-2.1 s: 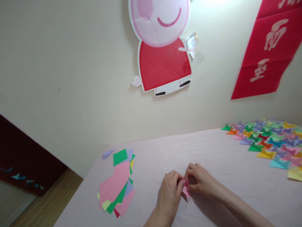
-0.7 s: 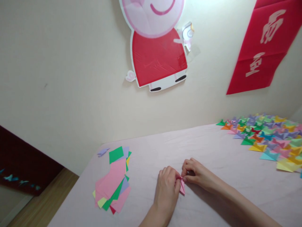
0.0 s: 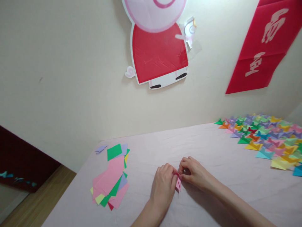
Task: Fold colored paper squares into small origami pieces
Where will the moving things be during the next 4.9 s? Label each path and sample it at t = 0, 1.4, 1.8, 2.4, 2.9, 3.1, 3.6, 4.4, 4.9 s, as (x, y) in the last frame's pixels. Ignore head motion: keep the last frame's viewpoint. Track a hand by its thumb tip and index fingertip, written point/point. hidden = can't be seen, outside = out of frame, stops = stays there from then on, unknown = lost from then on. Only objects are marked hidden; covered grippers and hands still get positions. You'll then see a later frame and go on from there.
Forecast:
pink origami piece: (178, 183) (178, 182) (178, 180) (179, 181) (175, 164) (174, 167) stops
right hand: (182, 174)/(180, 177) (179, 174)/(180, 177) (182, 174)/(181, 177) (182, 174)/(181, 179) (179, 163)/(182, 168) (178, 164)/(180, 170) stops

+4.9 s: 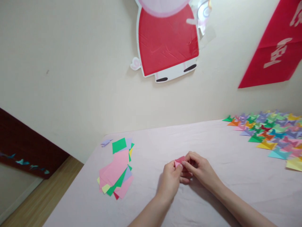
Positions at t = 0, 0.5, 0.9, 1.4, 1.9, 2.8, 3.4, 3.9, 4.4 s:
left hand: (186, 162)/(189, 165) (186, 163)/(190, 167) (188, 165)/(192, 168) (188, 167)/(193, 167) (188, 165)/(190, 167) (191, 168)/(197, 174) (183, 161)/(189, 165) (183, 163)/(187, 164) (183, 163)/(186, 170)
right hand: (183, 160)/(186, 167) (186, 157)/(190, 167) (184, 162)/(182, 160) (186, 161)/(181, 155) (185, 162)/(179, 156) (186, 165)/(182, 169) (184, 161)/(182, 163) (184, 159)/(184, 164) (183, 158)/(184, 165)

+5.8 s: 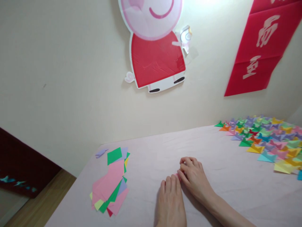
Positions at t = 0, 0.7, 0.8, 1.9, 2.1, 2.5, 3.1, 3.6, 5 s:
left hand: (175, 192)/(178, 175) (172, 196)/(174, 179) (168, 197)/(171, 181) (175, 196)/(179, 179) (171, 197)/(174, 182) (177, 184)/(175, 172) (177, 180)/(180, 174) (176, 179)/(176, 171) (177, 174)/(177, 177)
right hand: (180, 169)/(180, 174) (185, 169)/(176, 158) (184, 169)/(176, 159) (181, 171)/(175, 158) (186, 170)/(176, 159) (185, 169)/(178, 159) (185, 169)/(179, 166) (180, 178)/(176, 173) (178, 173)/(180, 179)

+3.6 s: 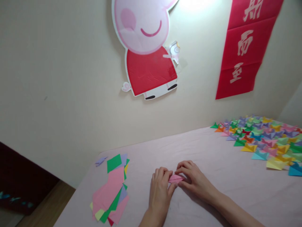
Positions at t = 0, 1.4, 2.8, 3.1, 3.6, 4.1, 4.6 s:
pink origami piece: (176, 179) (176, 179) (176, 180) (175, 179) (175, 178) (175, 172) (176, 177)
left hand: (175, 183)/(175, 175) (176, 178)/(176, 181) (175, 176)/(175, 180) (174, 175)/(173, 180) (175, 179)/(176, 181) (174, 172)/(175, 177) (179, 175)/(179, 180)
right hand: (178, 181)/(175, 177) (177, 177)/(179, 182) (177, 173)/(180, 180) (179, 171)/(181, 177) (176, 176)/(177, 180) (173, 173)/(175, 173) (175, 172)/(179, 177)

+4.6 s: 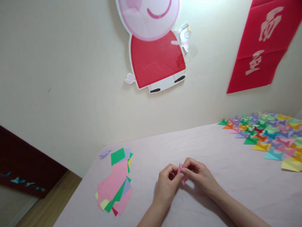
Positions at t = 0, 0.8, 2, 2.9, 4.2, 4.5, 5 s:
left hand: (184, 171)/(184, 176) (182, 170)/(182, 175) (179, 167)/(179, 172) (178, 167)/(178, 171) (183, 170)/(180, 169) (178, 167)/(180, 171) (181, 168)/(181, 173)

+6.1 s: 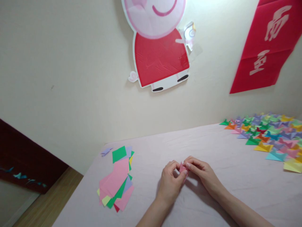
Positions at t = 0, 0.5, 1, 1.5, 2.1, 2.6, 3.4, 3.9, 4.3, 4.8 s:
pink origami piece: (183, 168) (183, 171) (184, 169) (185, 169) (185, 165) (186, 168) (187, 166) (187, 173) (188, 174) (191, 174)
left hand: (185, 169)/(184, 176) (185, 168)/(183, 177) (185, 167)/(185, 177) (181, 164)/(181, 165) (181, 167)/(182, 168) (181, 165)/(181, 170) (185, 166)/(184, 168) (182, 169)/(183, 172) (181, 169)/(182, 170) (184, 171)/(185, 173)

